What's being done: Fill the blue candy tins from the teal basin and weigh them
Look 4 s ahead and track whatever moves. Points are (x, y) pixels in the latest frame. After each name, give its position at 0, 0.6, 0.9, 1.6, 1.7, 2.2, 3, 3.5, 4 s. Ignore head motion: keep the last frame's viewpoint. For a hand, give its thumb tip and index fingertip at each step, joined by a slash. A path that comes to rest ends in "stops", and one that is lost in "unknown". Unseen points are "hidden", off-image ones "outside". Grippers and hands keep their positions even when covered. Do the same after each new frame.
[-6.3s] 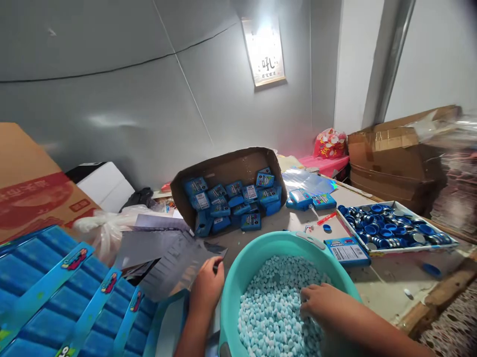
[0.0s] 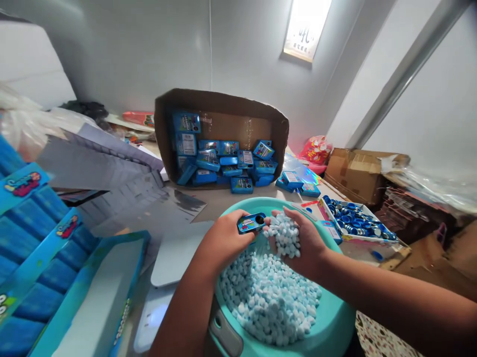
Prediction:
blue candy tin: (252, 223) (258, 233) (259, 232) (259, 234) (259, 233) (260, 234) (263, 236) (262, 234) (261, 232)
handful of pale blue candies: (284, 236) (280, 202) (282, 204) (282, 205) (282, 205) (282, 205) hidden hidden (281, 213)
left hand: (255, 232)/(256, 224) (260, 245)/(263, 236) (261, 242)/(265, 231) (269, 240)/(265, 227) (270, 241)/(265, 228) (269, 241)/(266, 228) (271, 250)/(268, 233) unknown
right hand: (281, 209)/(274, 211) (282, 188)/(278, 185) (285, 187)/(280, 187) stops

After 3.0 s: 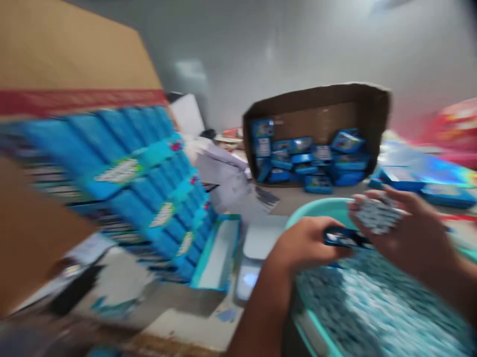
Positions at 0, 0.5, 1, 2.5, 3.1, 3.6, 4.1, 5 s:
blue candy tin: (346, 239) (345, 237) (344, 234) (346, 234) (328, 224) (330, 224) (326, 216) (315, 212)
handful of pale blue candies: hidden hidden (376, 216) (371, 224) hidden hidden hidden hidden

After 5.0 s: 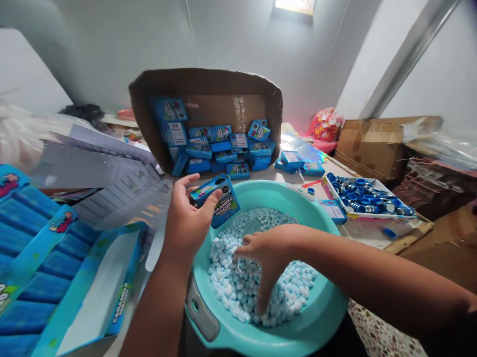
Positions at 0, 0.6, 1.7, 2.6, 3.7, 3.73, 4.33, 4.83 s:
blue candy tin: (218, 200) (223, 204) (230, 205) (247, 234) (247, 228) (247, 228) (224, 202) (220, 205)
handful of pale blue candies: hidden hidden (244, 227) (253, 199) (253, 200) (253, 200) hidden hidden
left hand: (221, 189)/(199, 175) (230, 197)/(210, 177) (239, 213)/(234, 196) (255, 233)/(254, 218) (253, 225)/(249, 214) (253, 225)/(249, 214) (230, 197)/(216, 185) (222, 191)/(216, 183)
right hand: (260, 319)/(231, 261) (272, 307)/(253, 277) (232, 251)/(232, 248) (243, 179)/(244, 185) (244, 187)/(244, 191) (244, 187)/(244, 191) (249, 188)/(248, 181) (227, 249)/(235, 233)

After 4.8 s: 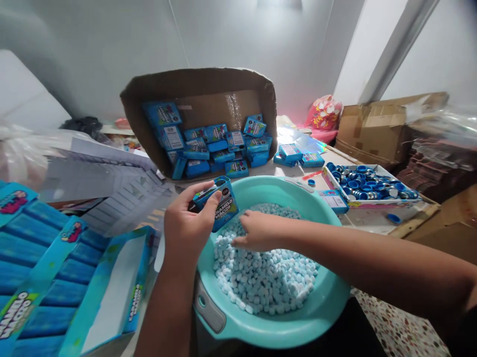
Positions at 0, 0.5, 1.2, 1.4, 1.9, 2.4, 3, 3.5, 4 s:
blue candy tin: (218, 204) (218, 202) (221, 204) (224, 206) (226, 205) (232, 216) (233, 218) (231, 214) (225, 203)
handful of pale blue candies: hidden hidden (240, 261) (240, 260) (238, 235) (251, 193) (253, 197) hidden hidden
left hand: (218, 190)/(212, 182) (222, 193)/(216, 184) (226, 194)/(221, 184) (227, 196)/(224, 184) (230, 199)/(226, 188) (241, 213)/(237, 199) (241, 216)/(242, 200) (239, 214)/(238, 196) (230, 199)/(218, 182)
right hand: (229, 245)/(237, 230) (244, 306)/(227, 251) (245, 288)/(236, 273) (241, 281)/(234, 272) (237, 250)/(231, 245) (242, 202)/(241, 202) (246, 207)/(242, 203) (247, 201)/(233, 192) (252, 190)/(235, 166)

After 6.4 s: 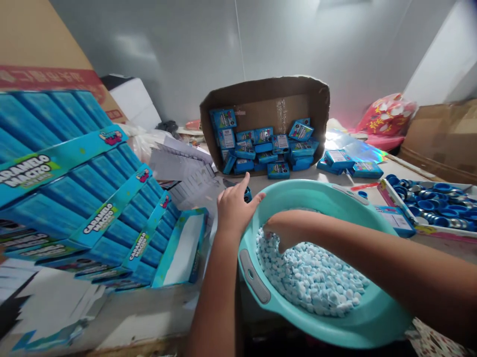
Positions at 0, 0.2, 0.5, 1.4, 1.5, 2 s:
blue candy tin: (244, 194) (243, 196) (181, 188) (193, 204) (193, 209) (193, 214)
left hand: (261, 195)/(250, 174) (253, 194)/(249, 186) (196, 188)/(196, 183) (201, 201)/(198, 202) (201, 202)/(199, 203) (192, 215)/(201, 198)
right hand: (285, 257)/(269, 239) (286, 266)/(272, 243) (285, 244)/(274, 234) unknown

